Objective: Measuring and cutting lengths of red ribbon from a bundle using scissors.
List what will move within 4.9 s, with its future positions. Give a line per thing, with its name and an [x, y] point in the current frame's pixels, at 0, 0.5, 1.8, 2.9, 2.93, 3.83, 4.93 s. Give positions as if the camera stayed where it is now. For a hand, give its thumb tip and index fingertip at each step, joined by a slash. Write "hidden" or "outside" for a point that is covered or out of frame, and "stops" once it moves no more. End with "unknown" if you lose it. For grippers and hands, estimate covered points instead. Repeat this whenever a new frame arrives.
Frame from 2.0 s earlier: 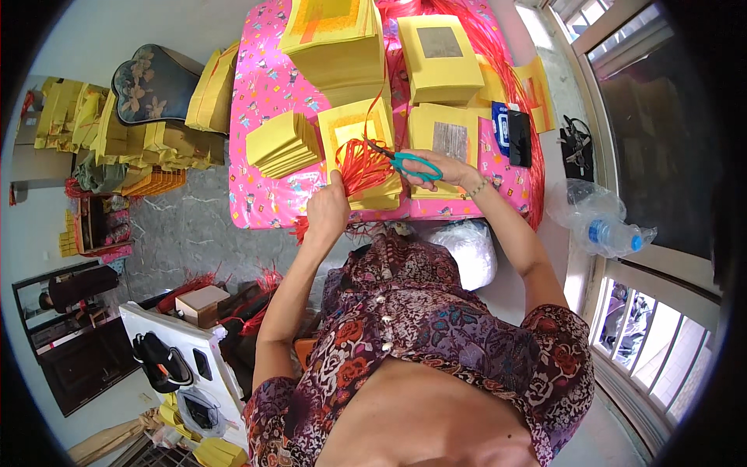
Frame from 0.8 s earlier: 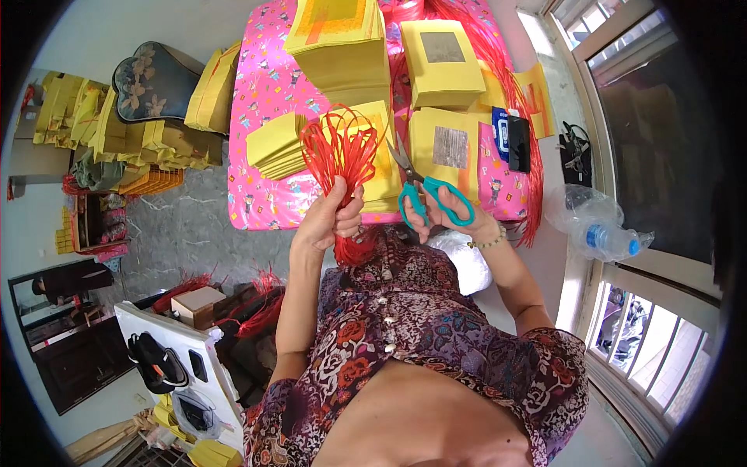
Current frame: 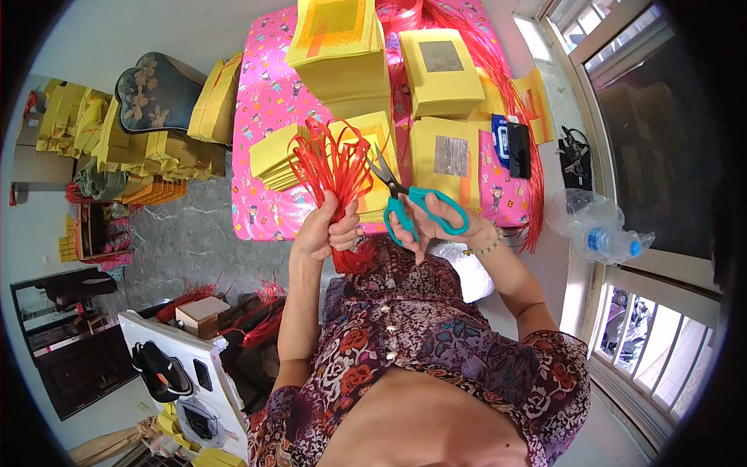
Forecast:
bundle of red ribbon: [340, 193] [344, 194] [353, 194] [349, 212] [350, 212] [347, 207] hidden
teal-handled scissors: [404, 194] [407, 190] [412, 182] [436, 189] [436, 190] [438, 196] [438, 186]
left hand: [323, 188]/[348, 215] [333, 192]/[358, 218] [353, 199]/[370, 224] [335, 211]/[342, 247] [335, 210]/[341, 248] [333, 207]/[335, 245] unknown
right hand: [429, 193]/[395, 222] [435, 185]/[398, 215] [444, 175]/[396, 206] [474, 189]/[432, 210] [472, 190]/[432, 211] [474, 194]/[432, 202] [472, 182]/[438, 213]

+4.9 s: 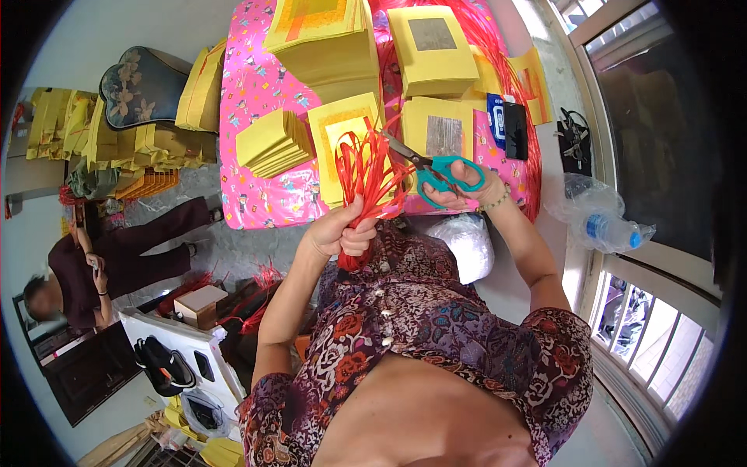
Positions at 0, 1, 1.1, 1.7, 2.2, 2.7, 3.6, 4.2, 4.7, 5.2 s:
bundle of red ribbon: hidden [344, 173] [344, 173] [361, 181] [361, 185] [361, 189] [352, 186] [364, 188] [357, 174] [360, 177]
teal-handled scissors: [430, 167] [417, 196] [416, 196] [418, 175] [425, 168] [426, 179] [436, 196] [429, 185] [428, 187] [411, 179]
right hand: [464, 163]/[430, 194] [450, 194]/[410, 219] [448, 196]/[407, 220] [453, 177]/[409, 202] [459, 171]/[415, 193] [464, 185]/[416, 198] [468, 200]/[416, 194] [461, 192]/[423, 212] [469, 193]/[423, 206] [429, 188]/[406, 194]

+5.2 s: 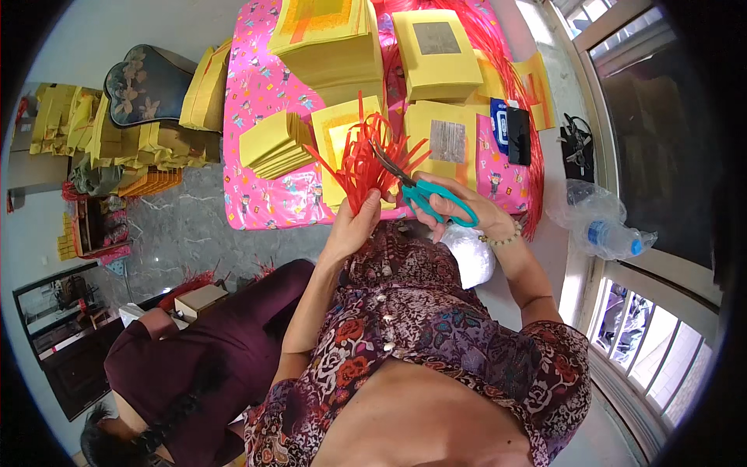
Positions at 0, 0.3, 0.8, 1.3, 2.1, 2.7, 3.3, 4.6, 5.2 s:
bundle of red ribbon: [363, 182] [363, 180] [365, 181] [369, 187] [373, 192] [376, 191] [364, 185] [370, 189] [359, 184]
teal-handled scissors: [414, 186] [416, 185] [416, 176] [436, 157] [416, 178] [419, 170] [411, 209] [417, 179] [420, 194]
left hand: [375, 189]/[389, 201] [373, 188]/[386, 198] [379, 190]/[388, 198] [375, 191]/[392, 206] [385, 201]/[394, 211] [381, 197]/[396, 212] [362, 191]/[387, 206] [374, 194]/[394, 210] [342, 180]/[380, 203]
right hand: [433, 196]/[409, 200] [432, 193]/[409, 186] [428, 190]/[411, 195] [455, 165]/[434, 180] [434, 179]/[412, 205] [445, 174]/[425, 201] [438, 214]/[410, 230] [442, 181]/[421, 210] [446, 202]/[420, 221]

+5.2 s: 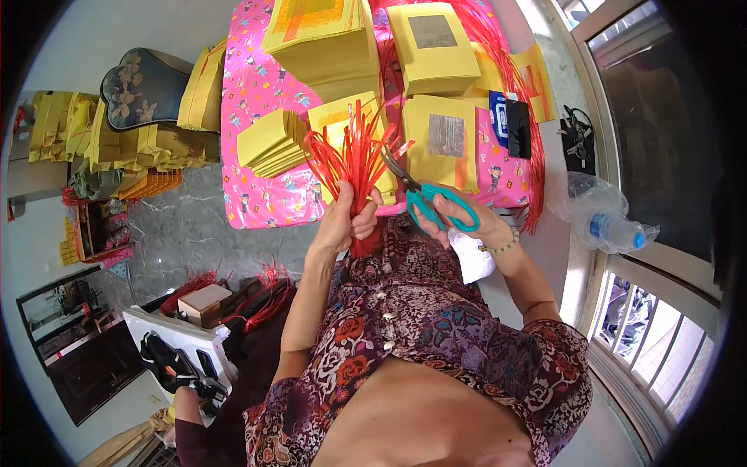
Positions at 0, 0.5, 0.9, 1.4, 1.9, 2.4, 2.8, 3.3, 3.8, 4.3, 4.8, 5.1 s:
bundle of red ribbon: [357, 181] [356, 182] [358, 183] [364, 184] [362, 178] [364, 170] [370, 167] [373, 168] [374, 169] [369, 162] [372, 160] [360, 164]
teal-handled scissors: [418, 190] [411, 194] [410, 190] [413, 181] [455, 159] [398, 191] [392, 182] [394, 177] [402, 166] [402, 199] [396, 195] [396, 193]
left hand: [339, 177]/[378, 200] [337, 176]/[376, 202] [341, 178]/[377, 207] [349, 179]/[380, 213] [354, 178]/[381, 205] [368, 175]/[383, 193] [375, 177]/[380, 195] [380, 178]/[382, 193] [383, 178]/[385, 195] [378, 173]/[382, 182] [377, 173]/[381, 177] [366, 170]/[377, 181]
right hand: [445, 197]/[419, 217] [426, 202]/[415, 216] [424, 196]/[417, 212] [427, 187]/[418, 201] [495, 170]/[439, 189] [417, 205]/[391, 198] [405, 191]/[394, 203] [405, 188]/[397, 199] [418, 174]/[407, 195] [415, 212]/[408, 217] [401, 205]/[407, 216] [399, 214]/[406, 214]

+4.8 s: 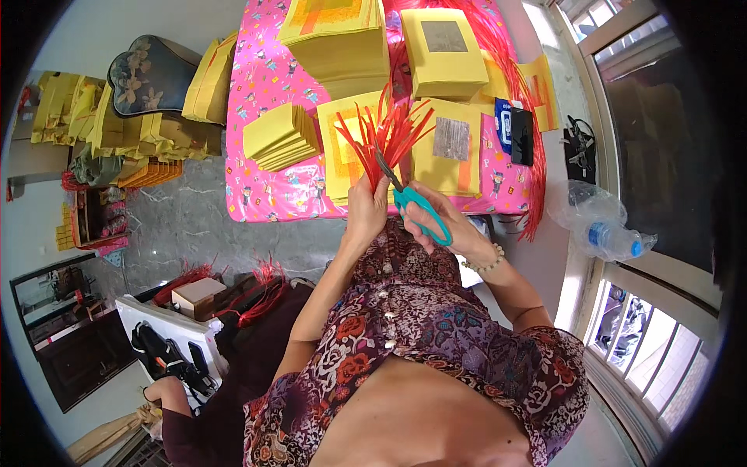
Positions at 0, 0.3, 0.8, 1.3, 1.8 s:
bundle of red ribbon: [378, 159] [366, 162] [339, 179] [318, 207] [294, 198]
teal-handled scissors: [403, 193] [404, 190] [445, 157] [456, 149] [455, 150]
left hand: [383, 172]/[386, 176] [372, 167]/[382, 180] [333, 187]/[360, 197] [320, 232]/[346, 234] [286, 199]/[324, 212]
right hand: [408, 203]/[413, 215] [406, 211]/[412, 213] [445, 171]/[459, 163] [465, 164]/[470, 154] [457, 166]/[466, 150]

